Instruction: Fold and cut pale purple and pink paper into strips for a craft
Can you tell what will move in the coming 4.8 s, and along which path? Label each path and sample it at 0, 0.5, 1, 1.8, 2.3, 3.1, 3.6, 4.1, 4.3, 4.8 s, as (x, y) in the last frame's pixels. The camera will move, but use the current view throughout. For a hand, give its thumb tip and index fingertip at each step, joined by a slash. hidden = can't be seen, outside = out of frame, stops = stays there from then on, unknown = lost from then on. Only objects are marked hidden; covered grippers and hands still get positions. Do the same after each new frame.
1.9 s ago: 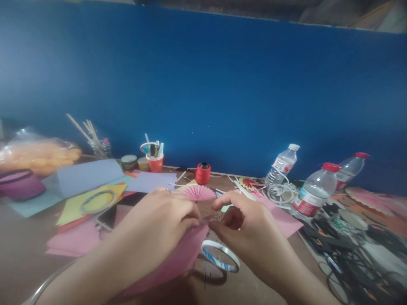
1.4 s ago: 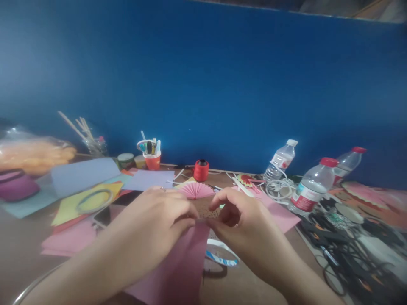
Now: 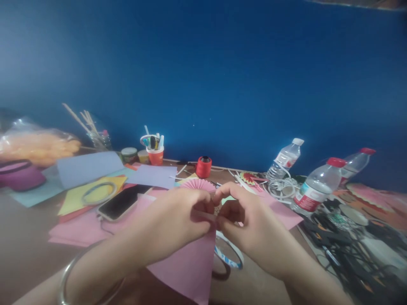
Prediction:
pink paper sheet being taped: (181, 258) (149, 203) (137, 206) (140, 206) (186, 240) (176, 258) (177, 260) (175, 262) (173, 264) (172, 264)
roll of double-sided tape: (227, 250) (222, 251) (214, 250) (216, 249) (218, 248) (222, 254) (222, 252) (227, 250) stops
left hand: (200, 220)/(208, 224) (190, 215)/(202, 208) (192, 216)/(202, 212) (197, 216)/(202, 213) (193, 209)/(193, 216) (201, 219)/(200, 227) (198, 221)/(195, 231) (199, 225)/(199, 235) (198, 225)/(198, 233) (203, 223)/(203, 234)
right hand: (220, 219)/(213, 210) (224, 225)/(209, 209) (217, 224)/(212, 203) (210, 222)/(211, 204) (218, 217)/(214, 198) (222, 219)/(212, 202) (221, 222)/(212, 208) (227, 226)/(214, 211) (226, 224)/(215, 210) (222, 222)/(216, 212)

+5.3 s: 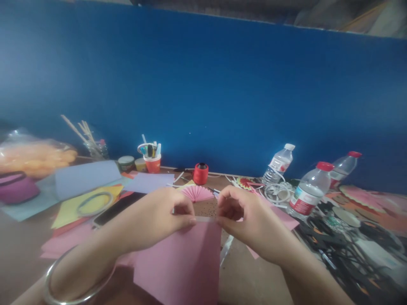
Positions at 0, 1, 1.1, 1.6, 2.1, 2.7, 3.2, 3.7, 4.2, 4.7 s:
pink paper sheet being taped: (179, 261) (194, 237) (196, 244) (187, 247) (187, 226) (187, 219) (193, 214) (195, 176) (189, 189) (185, 198)
roll of double-sided tape: (226, 250) (225, 239) (224, 242) (220, 242) (215, 238) (205, 236) (206, 236) (200, 238) stops
black-handled scissors: hidden hidden hidden hidden (223, 196) (223, 194) (225, 199) (222, 201) (223, 204) (231, 189)
left hand: (192, 218)/(188, 234) (197, 196)/(205, 191) (207, 212)/(214, 211) (193, 208)/(191, 219) (192, 197)/(193, 207) (172, 199)/(183, 199) (183, 200)/(199, 195) (193, 185)/(192, 178) (168, 193)/(165, 190) (180, 204)/(179, 204)
right hand: (222, 220)/(221, 214) (226, 209)/(219, 205) (220, 213)/(212, 211) (212, 206)/(209, 199) (231, 185)/(229, 179) (227, 202)/(229, 197) (227, 203)/(231, 209) (227, 203)/(229, 199) (227, 202)/(229, 197) (239, 189)/(238, 180)

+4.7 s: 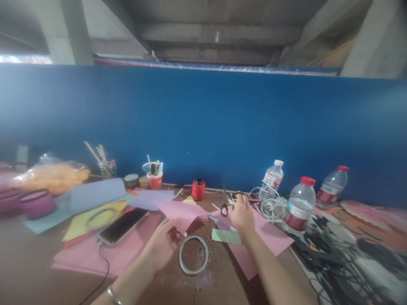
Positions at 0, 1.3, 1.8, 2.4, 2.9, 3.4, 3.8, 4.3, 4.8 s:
pink paper sheet being taped: (182, 212) (161, 215) (162, 215) (166, 222) stops
black-handled scissors: (227, 205) hidden hidden (174, 242) (171, 235) (170, 236) (167, 231) (165, 227) (163, 226)
left hand: (177, 218)/(177, 218) (171, 223)/(170, 227) (174, 226)/(173, 230) (179, 233)/(178, 249) (179, 234)/(180, 243) (178, 233)/(179, 244) (179, 232)/(180, 244) (179, 233)/(177, 248) (178, 233)/(177, 244)

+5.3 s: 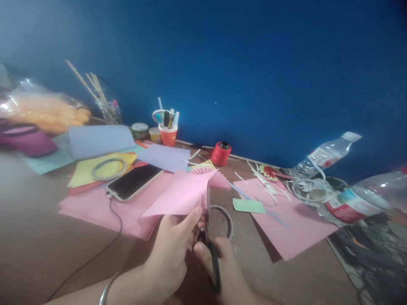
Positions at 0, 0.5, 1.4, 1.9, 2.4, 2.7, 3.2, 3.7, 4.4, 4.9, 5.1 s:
pink paper sheet being taped: (182, 193) (182, 193) (182, 194) (170, 171) (152, 167) (179, 191) (174, 201) (191, 209) (209, 217) stops
roll of double-sided tape: (218, 224) (218, 224) (218, 224) (218, 224) (218, 224) (215, 224) (248, 228) (271, 230) (252, 240) (260, 267) (257, 268)
black-handled scissors: (207, 234) (207, 234) (209, 236) (242, 235) (246, 200) (248, 196) stops
left hand: (204, 205)/(202, 223) (204, 207)/(199, 224) (202, 207)/(203, 214) (187, 193)/(183, 187) (139, 185)/(134, 135) (160, 169)/(174, 156) (193, 140)/(185, 151) unknown
right hand: (195, 248)/(186, 251) (197, 246)/(185, 253) (195, 254)/(195, 261) (239, 234)/(212, 251) (251, 204)/(249, 195) (183, 237)/(183, 237) (243, 197)/(238, 199) (258, 187)/(253, 185) (235, 211)/(229, 199) (220, 261)/(217, 233) (203, 235)/(200, 227)

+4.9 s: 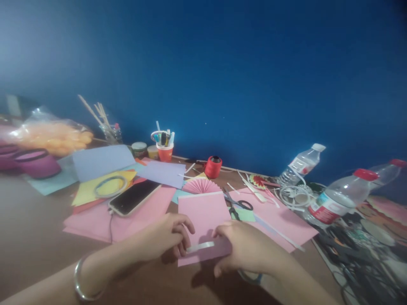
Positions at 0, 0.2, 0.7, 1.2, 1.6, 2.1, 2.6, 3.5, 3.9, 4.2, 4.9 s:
pink paper sheet being taped: (203, 225) (203, 225) (203, 225) (211, 212) (210, 210) (210, 210) (213, 205) (217, 195) stops
roll of double-sided tape: (251, 269) (246, 269) (240, 248) stops
left hand: (179, 244)/(191, 235) (176, 246)/(191, 237) (177, 233)/(181, 233) (188, 235)/(197, 234) (187, 235)/(198, 231) (186, 236)/(198, 230) (189, 227)/(198, 224) (197, 211)/(202, 212) stops
right hand: (213, 265)/(211, 240) (198, 242)/(196, 235) (194, 244)/(195, 247) (196, 242)/(198, 248) (196, 240)/(198, 248) (197, 240)/(197, 249) (197, 232)/(199, 237) (200, 219)/(202, 223) stops

